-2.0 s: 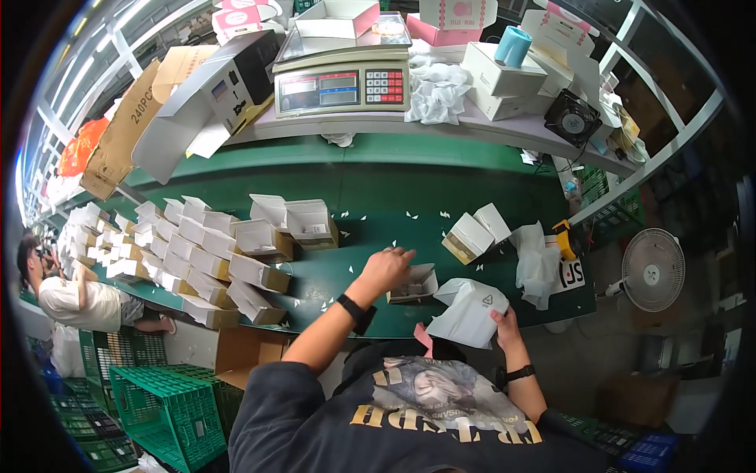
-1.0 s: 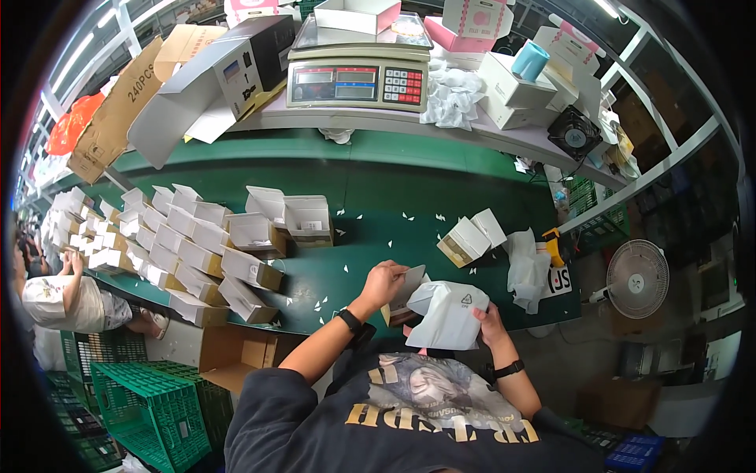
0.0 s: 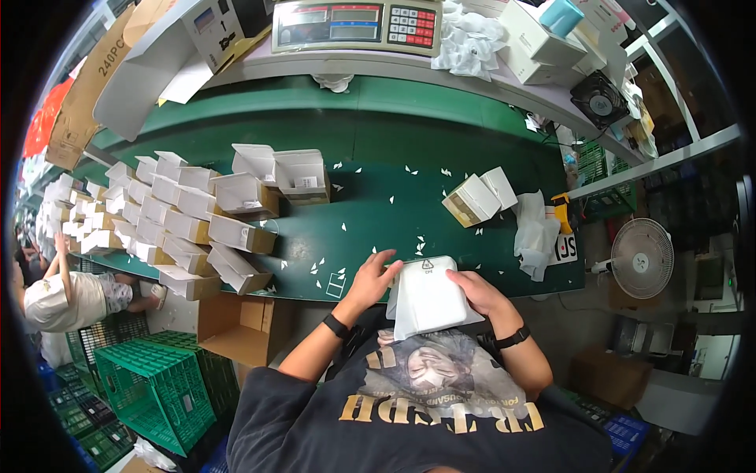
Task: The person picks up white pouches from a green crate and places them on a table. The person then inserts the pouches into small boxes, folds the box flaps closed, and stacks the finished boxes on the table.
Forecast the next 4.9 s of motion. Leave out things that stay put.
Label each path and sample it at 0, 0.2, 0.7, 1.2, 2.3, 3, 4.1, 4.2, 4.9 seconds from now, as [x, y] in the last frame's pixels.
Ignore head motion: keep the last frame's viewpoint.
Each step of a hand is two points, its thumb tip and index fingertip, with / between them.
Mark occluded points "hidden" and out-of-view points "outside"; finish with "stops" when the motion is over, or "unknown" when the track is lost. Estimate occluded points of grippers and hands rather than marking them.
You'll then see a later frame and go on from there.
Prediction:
small white and gold box: [406, 261] [409, 257] [421, 257] [421, 262] [423, 272] [419, 271] [407, 272] stops
white plastic pouch: [430, 297] [432, 294] [424, 291] [421, 281] [422, 270] [419, 274] [410, 275] stops
left hand: [396, 264]/[392, 253] [398, 266]/[394, 253] [396, 273]/[401, 262] [395, 277]/[405, 264] [404, 291]/[412, 278] [413, 293]/[405, 289] [390, 278]/[382, 265] [391, 276]/[381, 266] [391, 266]/[385, 266]
right hand: [449, 270]/[435, 280] [449, 267]/[437, 280] [443, 264]/[435, 277] [452, 264]/[436, 271] [434, 274]/[451, 262] [432, 267]/[445, 246] [429, 276]/[428, 262] [425, 280]/[425, 264] [424, 278]/[418, 262]

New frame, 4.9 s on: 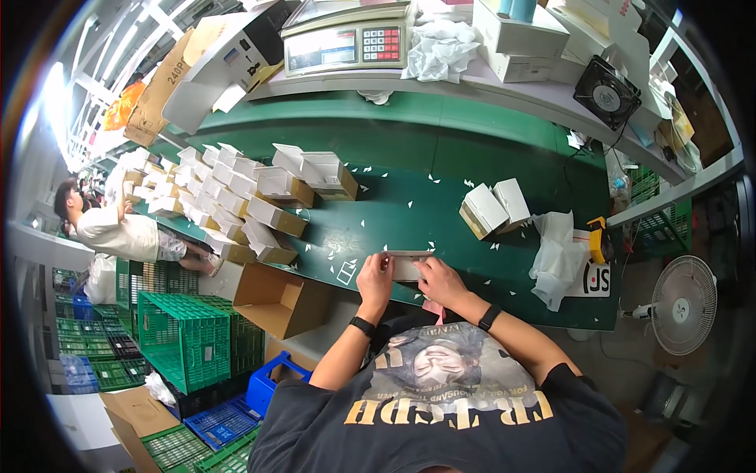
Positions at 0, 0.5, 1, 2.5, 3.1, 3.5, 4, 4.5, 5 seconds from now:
left hand: [389, 261]/[384, 260] [387, 269]/[387, 264] [386, 265]/[382, 255] [421, 275]/[417, 274] [410, 267]/[407, 264] [428, 278]/[426, 266] [405, 289]/[398, 273] [406, 291]/[400, 269] [406, 289]/[401, 266]

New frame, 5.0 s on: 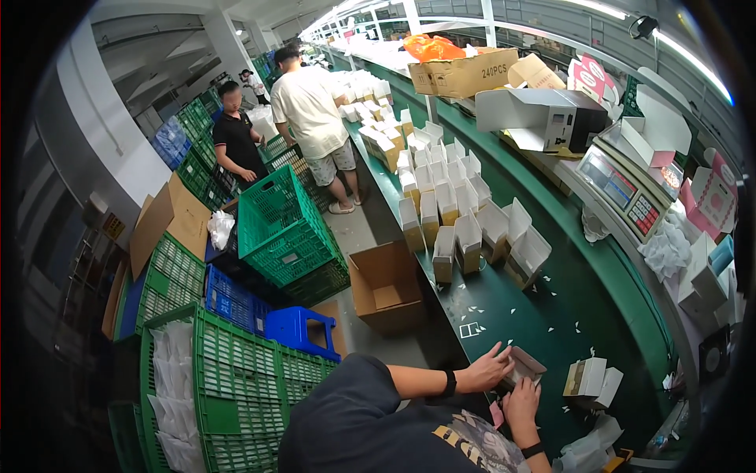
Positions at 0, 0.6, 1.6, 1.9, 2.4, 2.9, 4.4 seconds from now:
small white and gold box: [524, 368] [522, 371] [535, 357] [544, 345] [545, 344] [546, 344] [540, 355]
left hand: [497, 379]/[512, 362] [506, 370]/[506, 366] [529, 341]/[530, 342] [534, 340]/[539, 331] [532, 344]/[547, 335] [529, 347]/[548, 336] [524, 370]/[550, 345]
right hand: [509, 394]/[521, 381] [528, 392]/[532, 381] [549, 359]/[544, 354] [550, 351]/[553, 343] [545, 355]/[553, 340] [545, 357]/[551, 341] [540, 364]/[540, 370]

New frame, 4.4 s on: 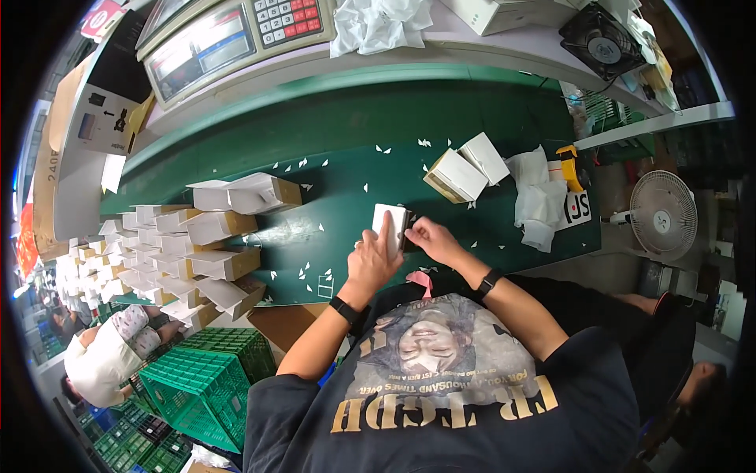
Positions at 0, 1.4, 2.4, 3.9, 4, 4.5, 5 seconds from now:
small white and gold box: [391, 226] [396, 225] [410, 233] [416, 205] [430, 207] [423, 190] [438, 156]
small white and gold box: [455, 176] [455, 176] [455, 176] [455, 176] [455, 176] [455, 176] [466, 163]
left hand: [399, 255]/[385, 214] [400, 246]/[385, 211] [395, 242]/[388, 210] [396, 203]/[419, 181] [408, 201]/[430, 179] [420, 196]/[406, 181] [441, 160]/[430, 148]
right hand: [402, 233]/[409, 225] [395, 231]/[396, 243] [463, 255]/[465, 268] [490, 178]/[505, 163] [494, 172]/[509, 158] [484, 165]/[478, 157] [483, 175]/[490, 167]

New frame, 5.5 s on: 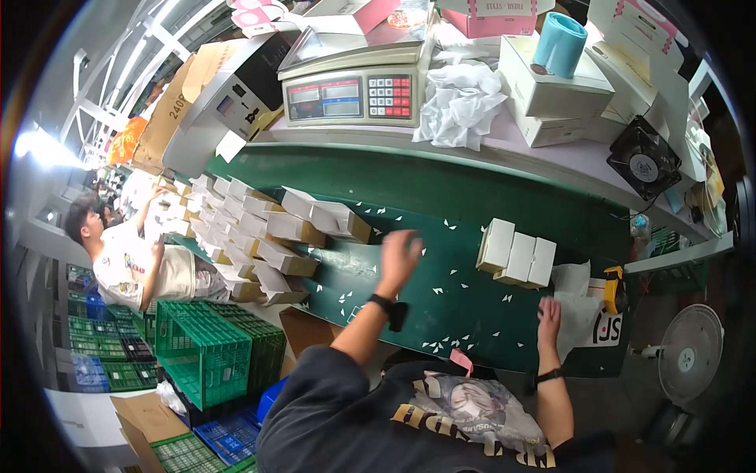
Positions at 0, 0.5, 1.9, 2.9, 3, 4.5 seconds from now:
small white and gold box: [345, 222] [405, 268] [448, 304] stops
white plastic pouch: [576, 320] [576, 320] [559, 319] [560, 353] [556, 355] [512, 329]
left hand: [422, 241]/[416, 231] [413, 289]/[417, 282] [525, 346]/[534, 332] [532, 317]/[536, 312] [526, 320]/[530, 315] [495, 307]/[495, 300]
right hand: [548, 301]/[546, 299] [456, 347]/[456, 345] [555, 343]/[553, 344] [580, 351]/[572, 358] [575, 352]/[567, 360] [523, 324]/[524, 323]

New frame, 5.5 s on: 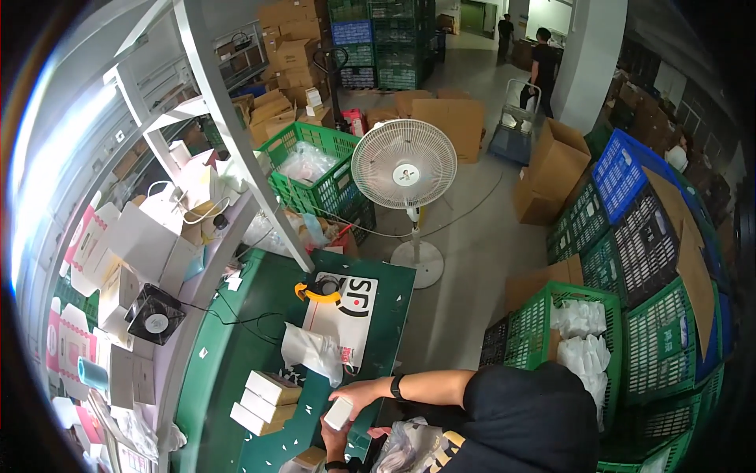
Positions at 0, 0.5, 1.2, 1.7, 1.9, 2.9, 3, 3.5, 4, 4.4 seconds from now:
white plastic pouch: [339, 413] [350, 431] outside outside outside [301, 467] stops
left hand: [350, 422]/[328, 412] [356, 445]/[332, 434] outside outside outside outside outside outside outside outside
right hand: [355, 418]/[333, 404] [358, 430]/[339, 411] [308, 467]/[301, 453] [302, 459]/[305, 449] [303, 462]/[308, 454] [308, 461]/[302, 449] [314, 462]/[305, 451] [324, 464]/[319, 457] [323, 465]/[310, 456] [323, 459]/[311, 451]

